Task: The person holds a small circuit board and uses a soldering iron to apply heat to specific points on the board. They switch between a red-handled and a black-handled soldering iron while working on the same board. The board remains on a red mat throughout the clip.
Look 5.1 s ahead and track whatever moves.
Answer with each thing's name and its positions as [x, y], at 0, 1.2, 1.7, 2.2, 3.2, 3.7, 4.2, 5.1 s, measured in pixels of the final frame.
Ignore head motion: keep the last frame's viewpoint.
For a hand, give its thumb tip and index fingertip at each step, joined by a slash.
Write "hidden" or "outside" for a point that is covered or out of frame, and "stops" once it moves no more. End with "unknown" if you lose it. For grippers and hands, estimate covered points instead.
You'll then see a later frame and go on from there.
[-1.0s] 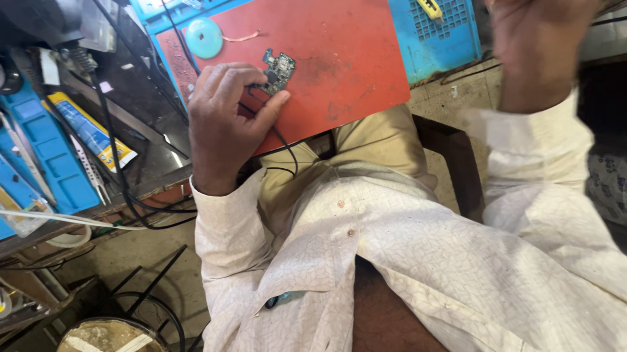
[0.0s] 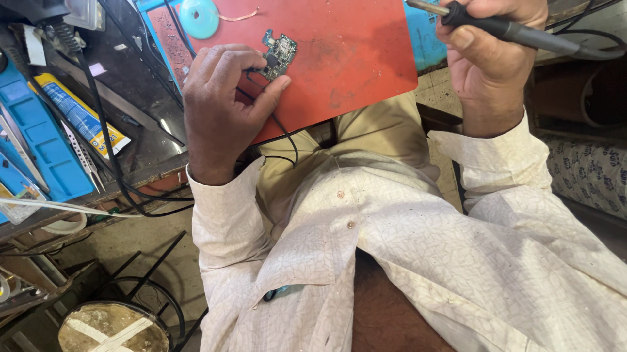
small circuit board: [278, 55] [277, 52] [275, 52] [275, 52] [284, 55] [295, 56] stops
black-handled soldering iron: [505, 29] [391, 99] [388, 95] [385, 97] [413, 68] [413, 57] [416, 62] [419, 66]
left hand: [284, 81]/[256, 70] [281, 77]/[257, 64] [284, 77]/[256, 66] [284, 77]/[255, 68] [278, 81]/[262, 59] [265, 72]/[253, 74] unknown
right hand: [457, 32]/[475, 7] [335, 77]/[331, 56] [332, 76]/[327, 58] [330, 75]/[323, 58] [356, 60]/[352, 37] [359, 64]/[350, 53] [364, 68]/[353, 54] [360, 70]/[349, 54]

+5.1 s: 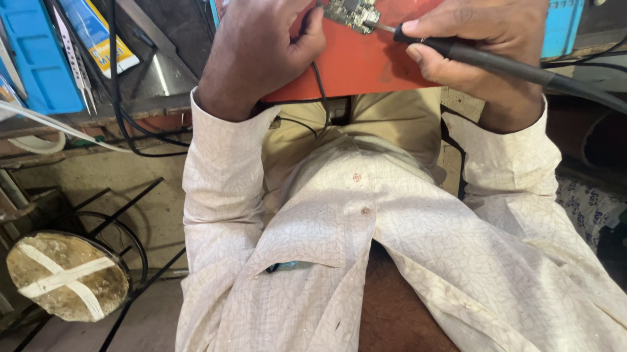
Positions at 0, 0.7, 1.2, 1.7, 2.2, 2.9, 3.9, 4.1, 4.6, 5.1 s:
left hand: [310, 16]/[313, 5] [323, 15]/outside [317, 16]/outside [316, 15]/outside [321, 15]/outside [314, 15]/outside [314, 16]/outside [313, 16]/outside [314, 16]/outside [321, 14]/outside
right hand: [422, 50]/[418, 29] [418, 50]/[419, 33] [416, 48]/[417, 30] [415, 43]/[416, 26] [414, 48]/[415, 30] [419, 43]/[418, 28] [427, 45]/[428, 29] [427, 43]/[429, 27] [427, 43]/[428, 29] [429, 49]/[430, 36]

